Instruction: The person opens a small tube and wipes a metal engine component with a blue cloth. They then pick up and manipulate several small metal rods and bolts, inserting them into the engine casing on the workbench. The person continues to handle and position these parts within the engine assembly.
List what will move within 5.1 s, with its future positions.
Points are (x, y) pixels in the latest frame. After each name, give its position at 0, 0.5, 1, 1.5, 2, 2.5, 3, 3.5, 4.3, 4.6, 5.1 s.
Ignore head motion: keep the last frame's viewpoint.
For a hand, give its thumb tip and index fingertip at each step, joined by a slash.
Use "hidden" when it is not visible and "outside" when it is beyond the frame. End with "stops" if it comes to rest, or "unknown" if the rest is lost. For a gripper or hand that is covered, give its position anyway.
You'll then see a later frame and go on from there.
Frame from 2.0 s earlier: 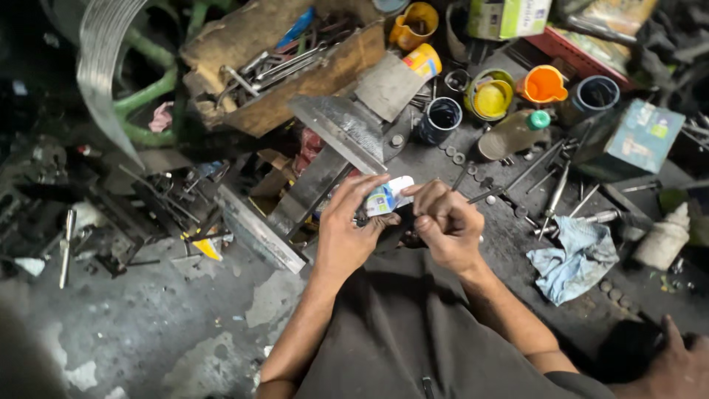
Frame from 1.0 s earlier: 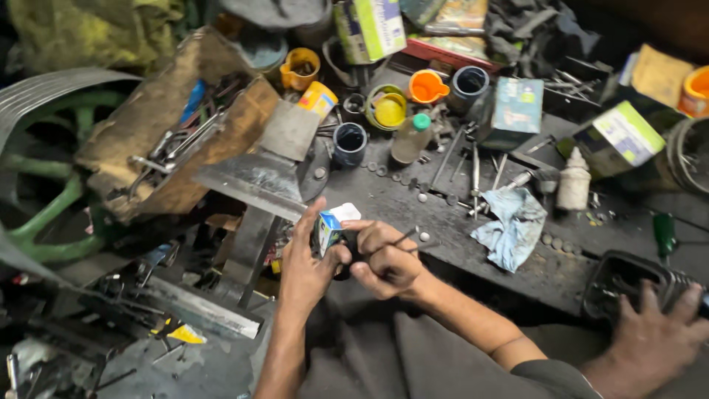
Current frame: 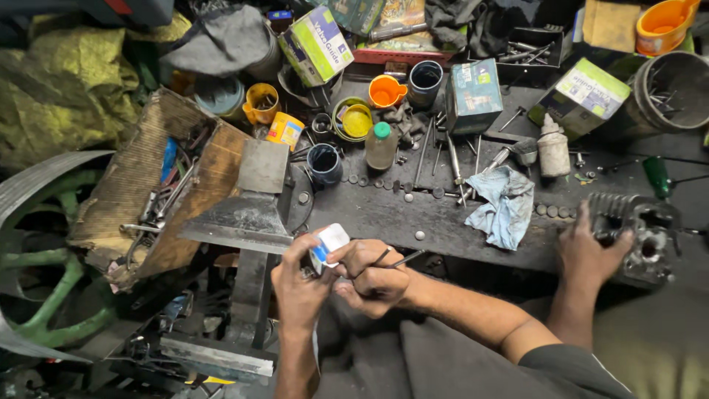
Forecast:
small white and blue carton: (327, 248) (344, 254) (326, 257) (326, 260) (337, 272) (295, 345) outside outside outside outside outside
blue plastic packet: hidden hidden hidden hidden hidden (335, 281) (321, 340) outside outside outside outside
thin steel rod: (405, 259) (424, 283) (387, 242) (357, 209) (352, 218) (331, 244) hidden hidden hidden hidden hidden
left hand: (342, 258)/(311, 237) (359, 270)/(336, 239) (352, 266)/(319, 242) (341, 271)/(317, 245) (332, 288)/(325, 261) (321, 341)/(278, 339) outside outside outside outside outside
right hand: (337, 285)/(365, 288) (356, 298)/(383, 306) (359, 227)/(360, 228) (347, 255)/(340, 245) (351, 264)/(343, 252) (344, 268)/(347, 267) (312, 317)/(311, 312) outside outside outside outside

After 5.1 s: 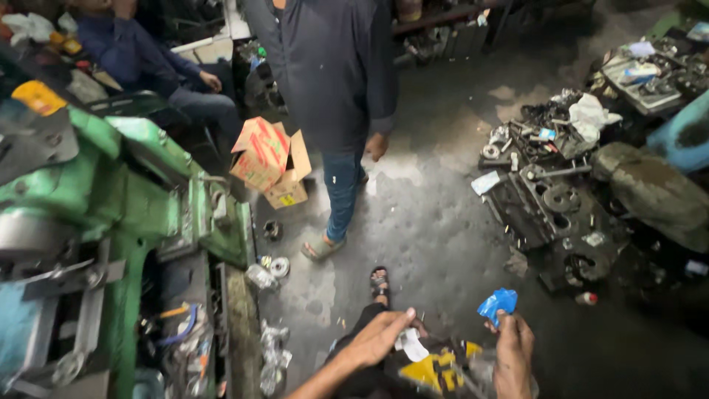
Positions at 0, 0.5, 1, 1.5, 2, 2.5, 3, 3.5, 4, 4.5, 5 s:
small white and blue carton: (409, 342) (428, 165) (438, 121) (481, 31) outside outside outside outside hidden hidden hidden
blue plastic packet: (497, 305) (461, 192) (513, 254) (509, 152) (491, 56) (530, 50) (536, 58) outside (550, 5) outside outside
left hand: (412, 313)/(423, 335) (435, 173)/(429, 158) (435, 114)/(435, 121) (479, 25)/(478, 30) outside outside outside outside outside outside outside
right hand: (504, 315)/(493, 321) (467, 195)/(464, 207) (504, 242)/(513, 259) (505, 141)/(503, 156) (490, 46)/(489, 58) (524, 43)/(532, 54) (530, 51)/(531, 64) outside/(574, 0) (544, 4)/(549, 10) outside outside

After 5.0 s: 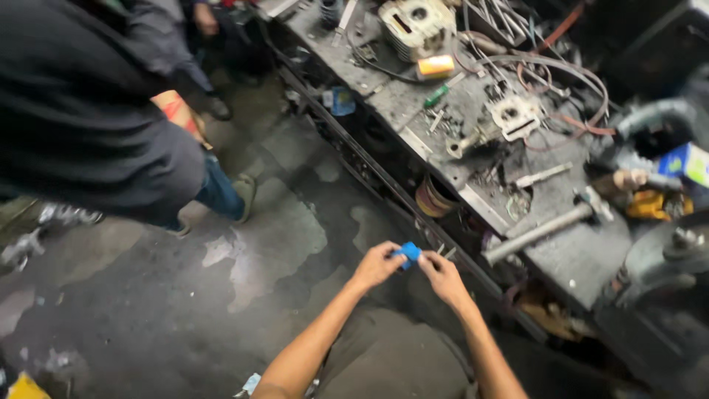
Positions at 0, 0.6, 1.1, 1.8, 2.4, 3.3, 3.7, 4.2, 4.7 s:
blue plastic packet: (408, 255) (379, 209) (403, 113) (423, 109) (435, 89) (411, 103) (412, 105) (416, 102) (358, 73)
left hand: (403, 256)/(403, 252) (376, 210)/(379, 213) (401, 115)/(401, 119) (420, 107)/(419, 114) (428, 91)/(428, 92) (408, 100)/(409, 101) (409, 103)/(410, 100) (418, 99)/(421, 94) (353, 63)/(355, 59)
right hand: (421, 260)/(417, 258) (542, 188)/(545, 182) (539, 163)/(564, 150) (572, 155)/(579, 142) (443, 95)/(460, 81) (415, 105)/(419, 100) (416, 106)/(420, 96) (428, 96)/(429, 96) (431, 41)/(432, 34)

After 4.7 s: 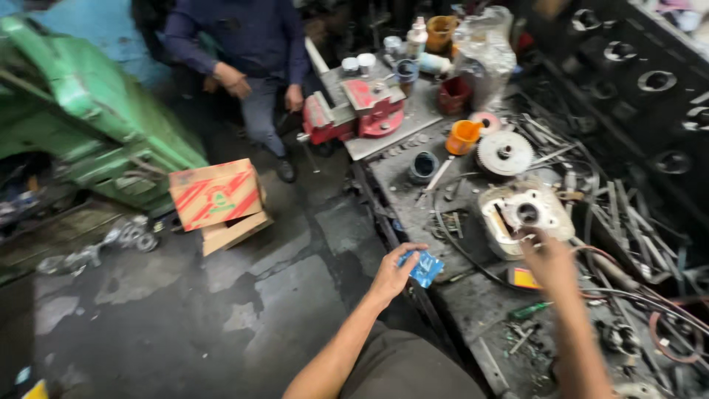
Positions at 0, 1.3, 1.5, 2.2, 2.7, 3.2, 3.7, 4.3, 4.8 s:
blue plastic packet: (422, 267) (396, 280) (418, 280) (473, 287) (474, 289) (478, 288) (460, 299) (475, 291) (490, 334)
thin cutting blade: hidden hidden (516, 267) (497, 316) (483, 298) (482, 318) (541, 272) hidden hidden
left hand: (419, 256)/(423, 247) (396, 271)/(400, 266) (420, 270)/(423, 268) (475, 276)/(477, 264) (485, 276)/(482, 268) (490, 278)/(487, 272) (462, 287)/(460, 280) (465, 276)/(461, 267) (506, 317)/(502, 313)
right hand: (521, 242)/(524, 232) (625, 241)/(647, 215) (537, 281)/(528, 272) (491, 320)/(497, 301) (479, 308)/(482, 290) (480, 331)/(482, 310) (536, 281)/(554, 266) (481, 296)/(478, 290) (501, 328)/(502, 320)

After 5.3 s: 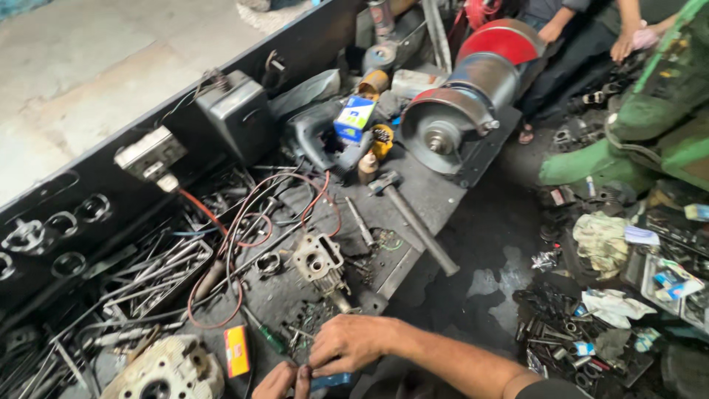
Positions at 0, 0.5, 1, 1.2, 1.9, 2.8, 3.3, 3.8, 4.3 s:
blue plastic packet: (330, 380) (318, 329) (298, 324) (308, 318) outside hidden hidden hidden hidden
small metal valve guide: hidden hidden hidden hidden (289, 323) (280, 373) outside (300, 379) (304, 364)
small metal valve guide: hidden hidden hidden hidden (299, 318) (298, 353) (286, 335) hidden hidden
left hand: (304, 366)/(298, 379) (266, 340)/(284, 328) (291, 339)/(283, 330) (304, 336)/(293, 324) outside (282, 375)/(275, 374) outside (289, 368)/(304, 370) (310, 359)/(323, 354)
right hand: (319, 380)/(323, 370) (329, 324)/(335, 322) (308, 303)/(299, 323) (306, 302)/(294, 320) (288, 292)/(268, 312) (285, 334)/(273, 357) (277, 324)/(271, 328) (302, 307)/(294, 309) (329, 180)/(331, 170)

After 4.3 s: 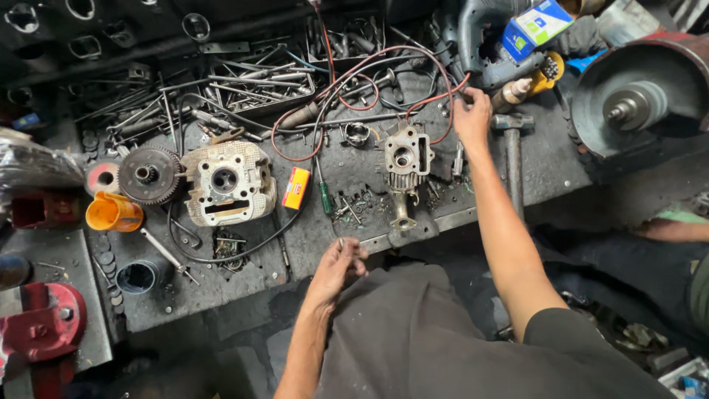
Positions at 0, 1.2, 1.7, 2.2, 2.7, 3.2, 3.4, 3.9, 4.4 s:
thin steel rod: hidden (387, 219) (359, 226) (353, 229) hidden hidden hidden hidden hidden
small metal valve guide: (340, 243) (336, 227) (329, 229) (326, 234) (341, 238) (332, 220) (320, 218) (312, 215) (311, 217)
left hand: (348, 242)/(358, 245) (343, 227)/(345, 216) (334, 228)/(345, 224) (335, 231)/(341, 226) (351, 239)/(352, 233) (302, 219)/(317, 222) (301, 194)/(315, 199) (291, 182)/(303, 186) (283, 183)/(294, 188)
right hand: (457, 92)/(466, 83) (388, 232)/(375, 219) (389, 217)/(381, 231) (383, 221)/(376, 234) (367, 228)/(364, 243) (354, 231)/(353, 239) (345, 231)/(343, 234) (342, 225)/(339, 228) (333, 219)/(331, 214)

